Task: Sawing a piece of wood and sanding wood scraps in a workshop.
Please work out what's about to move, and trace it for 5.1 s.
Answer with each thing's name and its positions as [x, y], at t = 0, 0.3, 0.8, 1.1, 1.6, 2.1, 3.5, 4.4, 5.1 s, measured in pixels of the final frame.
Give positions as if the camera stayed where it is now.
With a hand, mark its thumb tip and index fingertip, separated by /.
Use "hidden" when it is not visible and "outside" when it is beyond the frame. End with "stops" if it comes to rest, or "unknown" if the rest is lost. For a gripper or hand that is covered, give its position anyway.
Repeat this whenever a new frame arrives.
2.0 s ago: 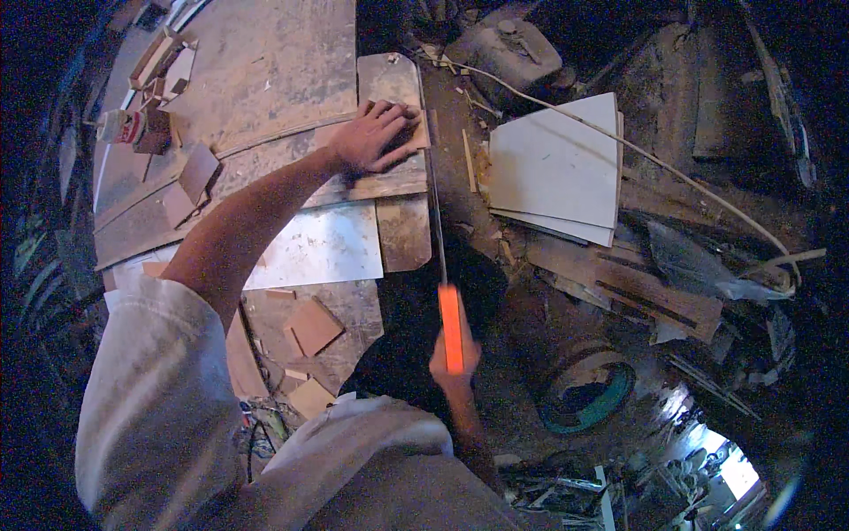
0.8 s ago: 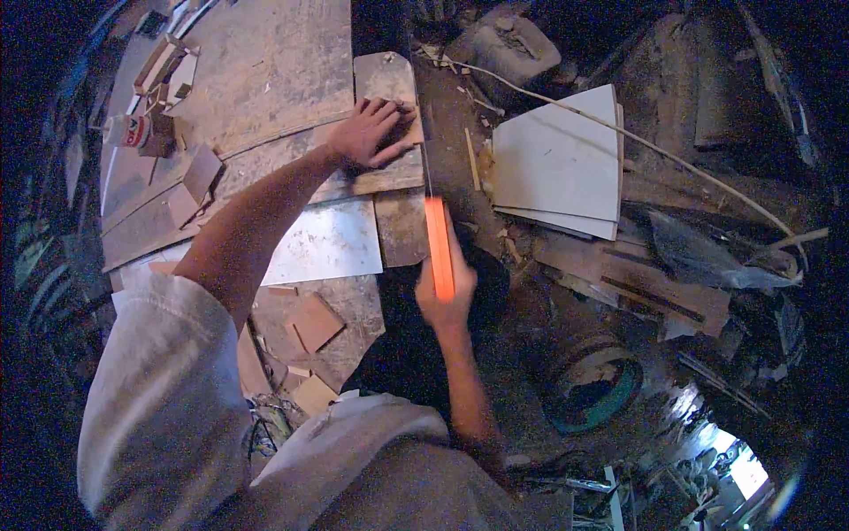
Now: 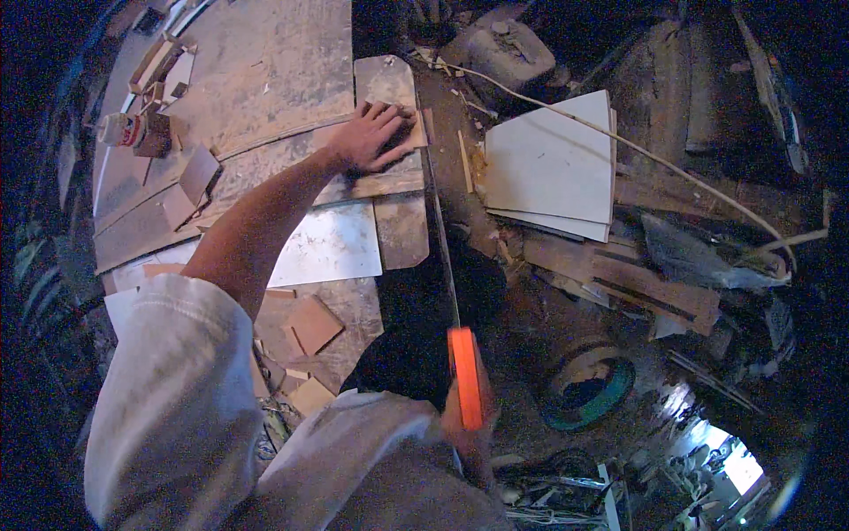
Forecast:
hand saw with orange handle: [451, 295] [439, 140] [444, 228] [433, 172] [439, 144] [440, 222] [435, 187] [481, 181] [353, 219]
rectangular plywood strip: [382, 133] [391, 129] [382, 134] [383, 133] [392, 132] [385, 134] [388, 134] [363, 147] [290, 245]
left hand: [402, 150]/[405, 118] [411, 145]/[413, 113] [403, 149]/[408, 117] [404, 146]/[408, 113] [411, 147]/[415, 114] [404, 150]/[406, 118] [412, 150]/[414, 120] [409, 140]/[401, 97] [312, 220]/[288, 201]
right hand: [449, 311]/[464, 272] [437, 204]/[444, 176] [454, 308]/[464, 275] [437, 244]/[445, 209] [440, 213]/[454, 173] [446, 296]/[458, 267] [435, 252]/[445, 221] [510, 271]/[509, 245] [420, 246]/[391, 219]

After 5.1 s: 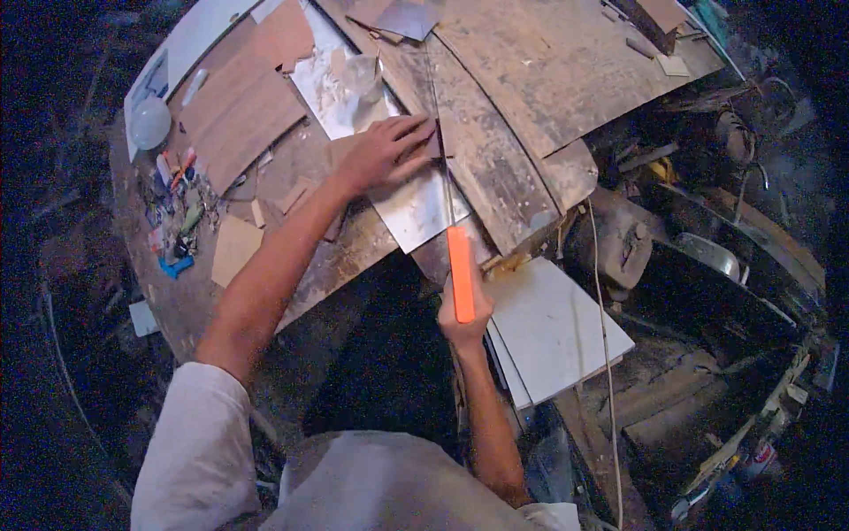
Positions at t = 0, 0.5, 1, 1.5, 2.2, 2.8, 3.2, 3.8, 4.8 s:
hand saw with orange handle: [451, 206] [452, 217] [451, 246] [455, 245] [445, 239] [439, 244] [442, 206] [437, 241] [435, 189]
rectangular plywood strip: [389, 149] [390, 148] [387, 142] [392, 142] [385, 133] stops
left hand: [422, 160]/[433, 129] [419, 161]/[430, 128] [416, 157]/[417, 127] [413, 164]/[429, 125] [386, 145]/[387, 122] [383, 138]/[387, 116] [384, 144]/[388, 120] [376, 148]/[384, 120] [382, 142]/[390, 119]
right hand: [454, 277]/[470, 243] [452, 290]/[462, 258] [449, 329]/[461, 301] [456, 330]/[468, 302] [447, 324]/[461, 294] [437, 328]/[450, 297] [443, 301]/[455, 270] [441, 321]/[451, 286] [436, 264]/[446, 228]

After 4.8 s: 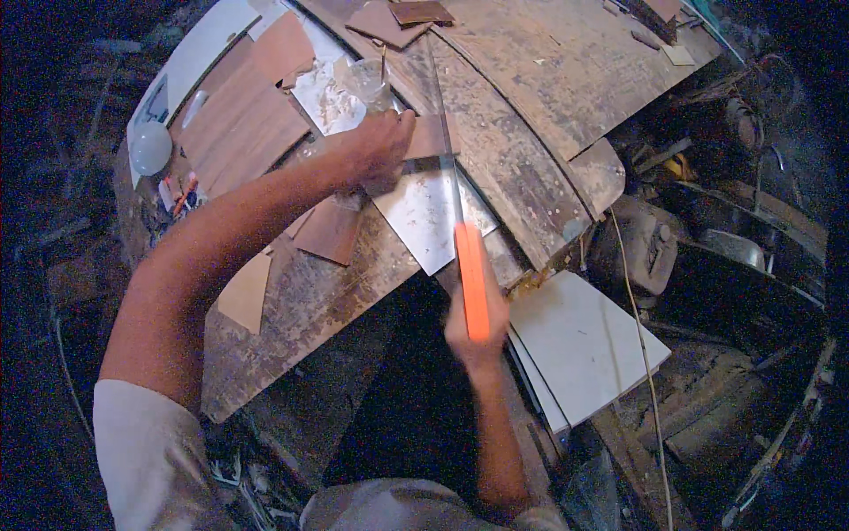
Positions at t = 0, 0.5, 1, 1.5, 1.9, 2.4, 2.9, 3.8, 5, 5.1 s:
hand saw with orange handle: [458, 199] [464, 211] [456, 188] [453, 191] [454, 181] [454, 181] [463, 251] [469, 269] [536, 108] [535, 108]
rectangular plywood strip: [395, 142] [394, 140] [395, 141] [395, 139] [395, 140] [391, 141] [393, 138] [400, 132] [341, 153] [341, 153]
clear plastic cup: [370, 82] [370, 82] [370, 82] [370, 82] [370, 82] [370, 82] [370, 82] [370, 82] [350, 99] [354, 103]
left hand: [393, 155]/[400, 129] [395, 155]/[397, 127] [391, 154]/[396, 124] [395, 151]/[397, 123] [395, 153]/[401, 123] [390, 156]/[394, 128] [398, 145]/[395, 121] [401, 153]/[399, 120] [387, 129]/[379, 91] [374, 124]/[352, 89]
right hand: [465, 285]/[474, 243] [476, 308]/[484, 269] [461, 268]/[476, 220] [464, 269]/[469, 229] [459, 264]/[475, 215] [451, 267]/[471, 220] [467, 348]/[478, 312] [465, 302]/[479, 259] [530, 183]/[536, 138] [518, 186]/[530, 139]

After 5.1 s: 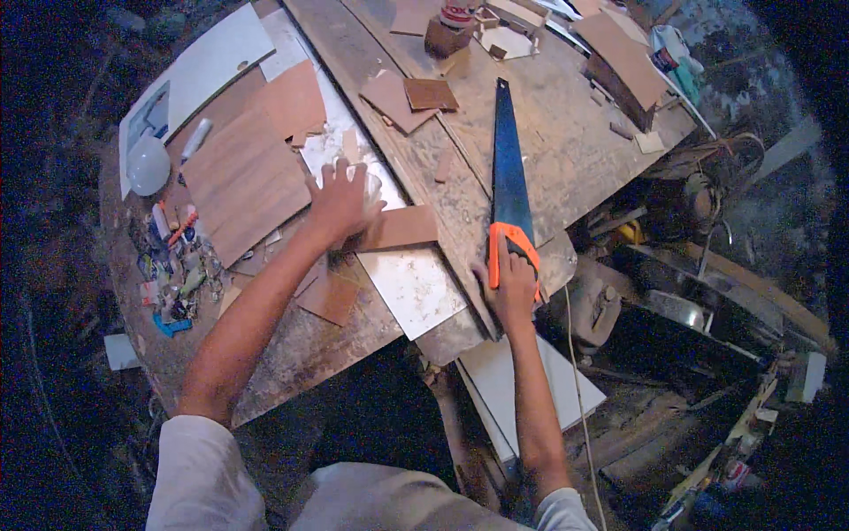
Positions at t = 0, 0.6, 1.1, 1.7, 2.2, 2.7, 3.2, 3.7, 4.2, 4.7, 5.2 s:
small narrow wood offcut: [443, 165] [449, 169] [424, 213] [291, 362] [264, 374] [303, 383] [259, 379] [234, 383] [248, 390] [240, 412] [247, 421]
dark sanding block: [328, 296] [328, 296] [328, 296] [326, 291] [352, 318] [339, 377] [298, 393] [290, 396] [283, 401] [281, 420] [281, 428]
clear plastic cup: [363, 189] [332, 144] [329, 159] stops
left hand: [374, 203]/[359, 166] [347, 164]/[343, 167] [396, 197]/[385, 189] [287, 360]/[289, 336] [265, 373]/[267, 338] [317, 375]/[308, 343] [278, 376]/[279, 351] [267, 384]/[268, 356] [275, 386]/[276, 360] [276, 405]/[275, 385] [272, 408]/[270, 389]
right hand: [487, 269]/[503, 233] [447, 172]/[465, 164] [413, 225]/[428, 206] [337, 313]/[326, 272] [369, 319]/[381, 287] [360, 388]/[349, 344] [310, 416]/[300, 340] [290, 409]/[298, 300] [290, 419]/[285, 309] [291, 435]/[287, 334] [293, 438]/[281, 346]

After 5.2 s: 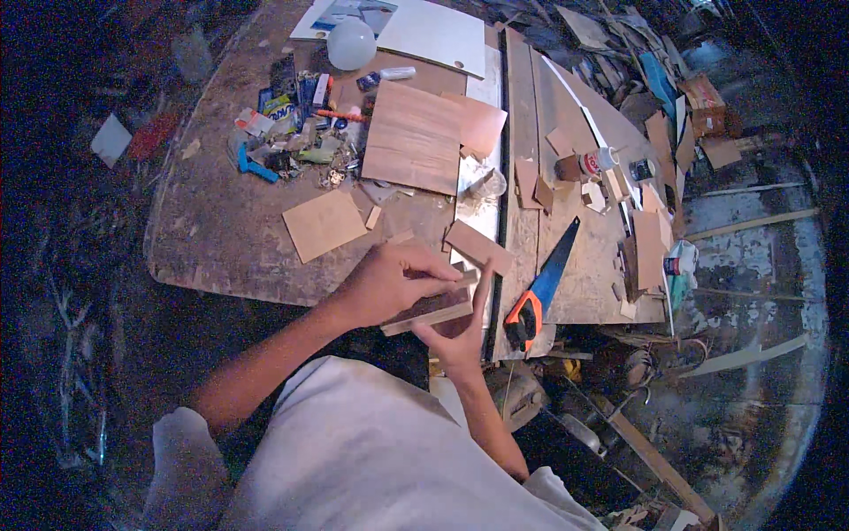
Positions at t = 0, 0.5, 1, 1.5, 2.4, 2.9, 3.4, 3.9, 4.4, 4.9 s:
small narrow wood offcut: [458, 280] [450, 282] [453, 288] [462, 289] [471, 290] [470, 300] [446, 272] [457, 295] [462, 310] [469, 316]
dark sanding block: [431, 307] [453, 295] [447, 305] [477, 308] [480, 293] [483, 304] [456, 293] [456, 301] [470, 317] [474, 324]
left hand: [443, 288]/[451, 277] [443, 294]/[454, 278] [437, 297]/[447, 283] [442, 297]/[456, 282] [449, 302]/[464, 282] [440, 308]/[462, 289] [434, 290]/[450, 261] [437, 300]/[453, 284] [429, 315]/[452, 302] [438, 319]/[460, 308]
right hand: [419, 321]/[496, 260] [430, 321]/[499, 260] [415, 339]/[493, 264] [422, 346]/[506, 275] [442, 321]/[528, 266] [429, 332]/[524, 271] [418, 325]/[508, 268] [413, 325]/[500, 276] [417, 344]/[518, 288] [421, 350]/[527, 293]

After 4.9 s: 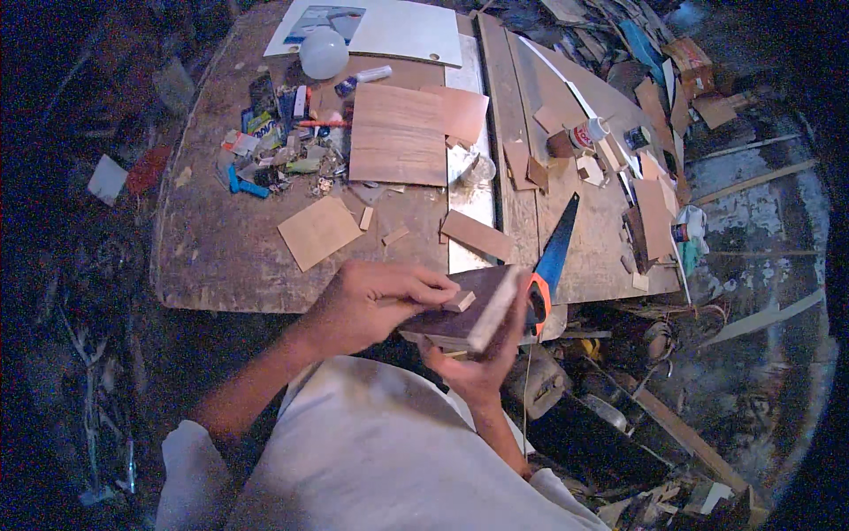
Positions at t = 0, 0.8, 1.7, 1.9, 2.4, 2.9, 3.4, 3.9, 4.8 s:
small narrow wood offcut: [459, 301] [453, 291] [452, 268] [454, 263] [454, 294] [457, 308] [455, 311] [448, 310] [335, 248]
dark sanding block: [467, 309] [466, 302] [452, 288] [450, 290] [447, 299] [459, 314] [463, 310] [459, 305] [446, 291]
left hand: [428, 309]/[449, 294] [426, 299]/[439, 286] [428, 280]/[449, 259] [431, 281]/[453, 251] [429, 296]/[449, 280] [433, 309]/[453, 294] [430, 306]/[448, 294] [419, 305]/[445, 292] [345, 259]/[343, 250]
right hand: [417, 342]/[518, 272] [417, 342]/[511, 267] [416, 326]/[502, 252] [411, 331]/[499, 256] [404, 338]/[486, 261] [422, 346]/[526, 278] [421, 341]/[502, 273] [424, 335]/[486, 266] [423, 318]/[472, 266]

